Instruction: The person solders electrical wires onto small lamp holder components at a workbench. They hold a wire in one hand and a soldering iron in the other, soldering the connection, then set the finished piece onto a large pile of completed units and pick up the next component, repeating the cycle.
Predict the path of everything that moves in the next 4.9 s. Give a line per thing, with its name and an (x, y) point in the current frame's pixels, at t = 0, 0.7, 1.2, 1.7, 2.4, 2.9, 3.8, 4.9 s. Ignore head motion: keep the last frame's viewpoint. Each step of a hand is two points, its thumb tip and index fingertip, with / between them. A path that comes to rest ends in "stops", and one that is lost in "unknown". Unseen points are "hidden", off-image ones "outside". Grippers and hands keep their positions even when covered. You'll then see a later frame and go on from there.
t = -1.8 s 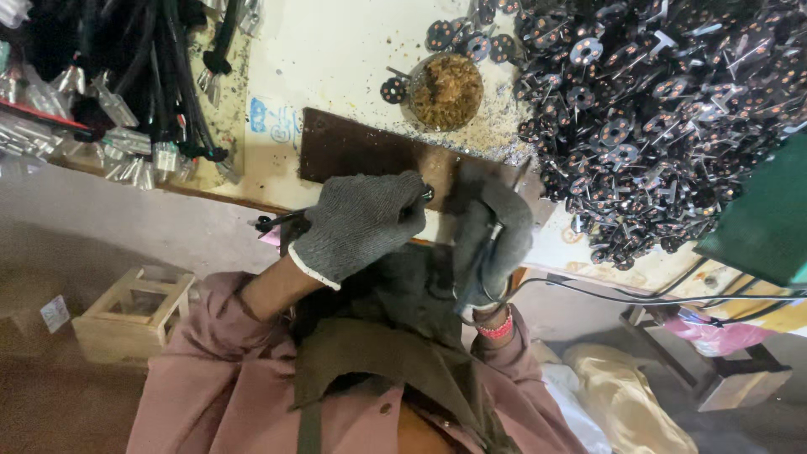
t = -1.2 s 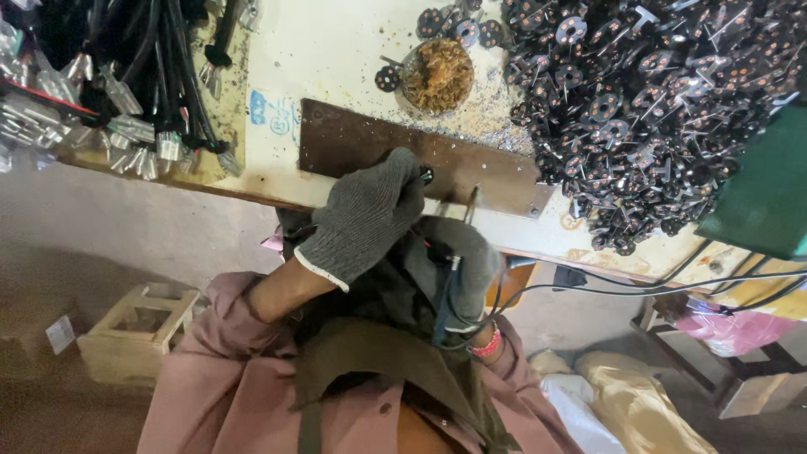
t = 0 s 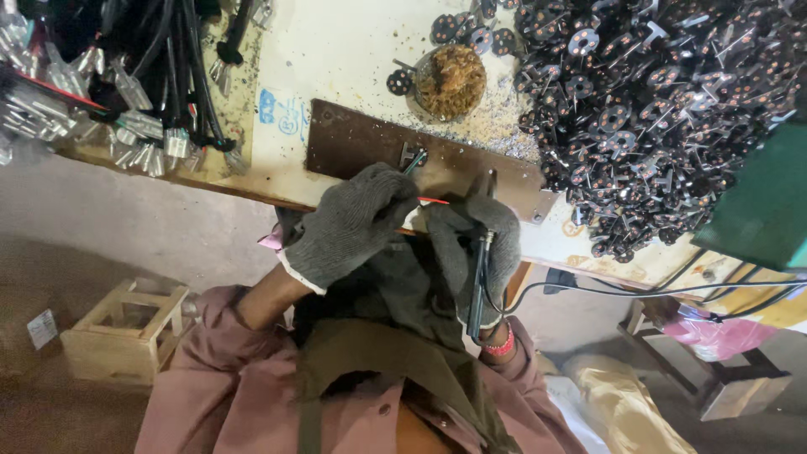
blue-handled soldering iron: (483, 256) (493, 238) (506, 246) (500, 240) (476, 240) (474, 237) (466, 267) (474, 266)
black cable with coloured wires: (359, 212) (361, 216) (323, 144) (350, 132) (359, 210) stops
round black lamp holder disc: (414, 156) (420, 164) (366, 63) (402, 59) (433, 182) (435, 183) (433, 184) (433, 190)
left hand: (413, 205)/(411, 194) (421, 212)/(415, 205) (394, 131)/(389, 124) (413, 122)/(405, 108) (419, 200)/(421, 185) (420, 201)/(423, 184) (427, 196)/(419, 186) (426, 207)/(423, 189)
right hand: (436, 225)/(482, 203) (446, 216)/(491, 190) (461, 215)/(496, 197) (459, 210)/(497, 198) (447, 202)/(469, 187) (432, 203)/(465, 187) (446, 247)/(458, 236) (451, 245)/(463, 234)

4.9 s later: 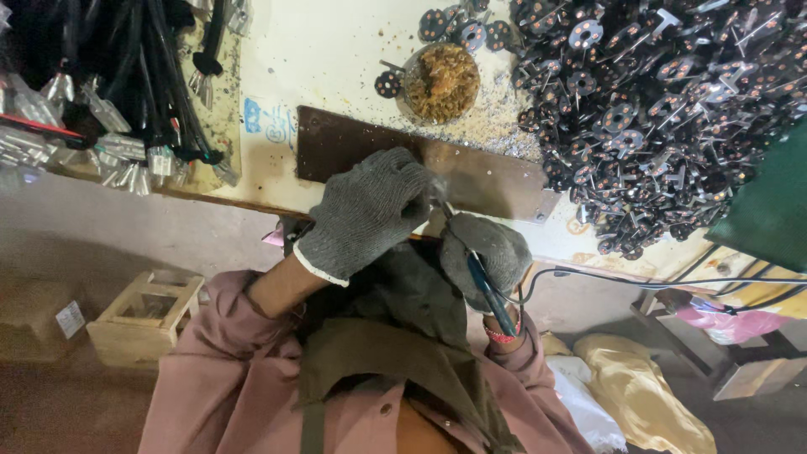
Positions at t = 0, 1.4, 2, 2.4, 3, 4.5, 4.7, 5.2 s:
blue-handled soldering iron: (475, 265) (487, 263) (561, 179) (524, 228) (510, 240) (509, 222) (505, 224) (505, 216)
black cable with coloured wires: (356, 209) (356, 208) (331, 201) (332, 200) (349, 202) hidden hidden hidden
round black lamp holder disc: (431, 189) (436, 187) (404, 168) (405, 169) (422, 177) hidden hidden hidden
left hand: (424, 206)/(420, 189) (427, 201)/(422, 188) (395, 179)/(393, 177) (396, 175)/(390, 175) (411, 189)/(410, 181) (236, 142)/(189, 93) (119, 61)/outside outside
right hand: (452, 243)/(464, 232) (469, 236)/(481, 223) (538, 108)/(561, 102) (507, 167)/(521, 155) (480, 214)/(493, 193) (484, 189)/(503, 176) (483, 189)/(499, 180) (478, 179)/(495, 170)

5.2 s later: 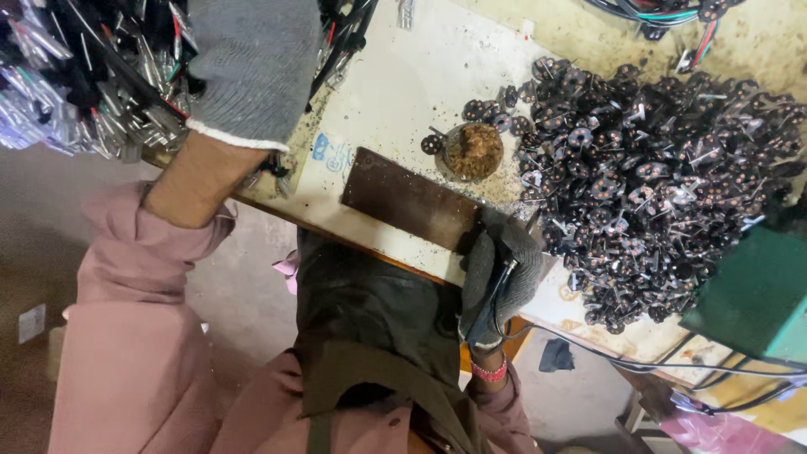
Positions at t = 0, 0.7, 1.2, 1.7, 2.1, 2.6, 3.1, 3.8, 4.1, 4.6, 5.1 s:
blue-handled soldering iron: (506, 275) (524, 309) (525, 305) (498, 294) (485, 299) (504, 299) (510, 296) (495, 282) (476, 277) (473, 308) (465, 308)
black cable with coloured wires: hidden (400, 275) (382, 264) (383, 267) (373, 263) (385, 268) (394, 260) (366, 217) (362, 234) stops
round black lamp holder disc: hidden (483, 226) (483, 226) (483, 226) (483, 226) (483, 226) (483, 226) (471, 231) (449, 221) stops
left hand: (291, 25)/outside (390, 289)/(399, 271) (425, 270)/(422, 261) (422, 267)/(425, 249) (422, 259)/(423, 255) (432, 273)/(432, 262) (447, 256)/(442, 246) (416, 213)/(412, 205) (429, 232)/(424, 228) (430, 239)/(423, 233) (434, 241)/(426, 235)
right hand: (485, 240)/(502, 233) (498, 271)/(500, 254) (485, 263)/(487, 247) (452, 268)/(492, 255) (445, 274)/(482, 253) (459, 267)/(506, 253) (472, 260)/(517, 259) (472, 250)/(493, 244) (446, 257)/(480, 241) (470, 309)/(464, 279) (461, 302)/(459, 278)

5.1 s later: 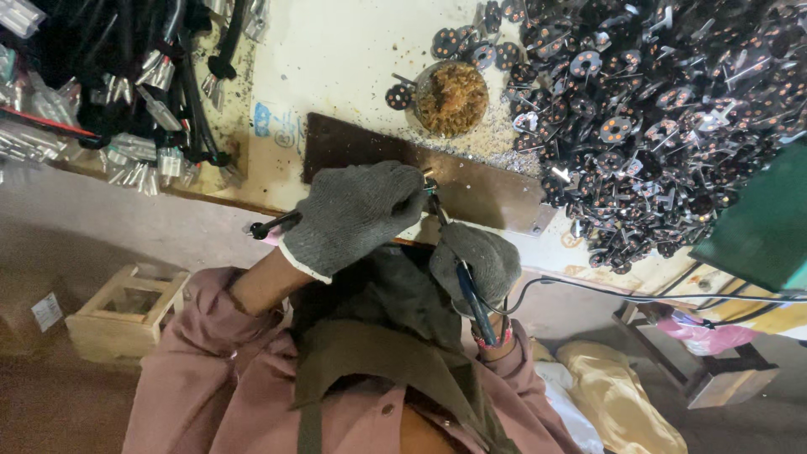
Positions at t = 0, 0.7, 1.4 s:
right hand: (457, 259)/(452, 235) (448, 245)/(455, 229) (436, 251)/(451, 232)

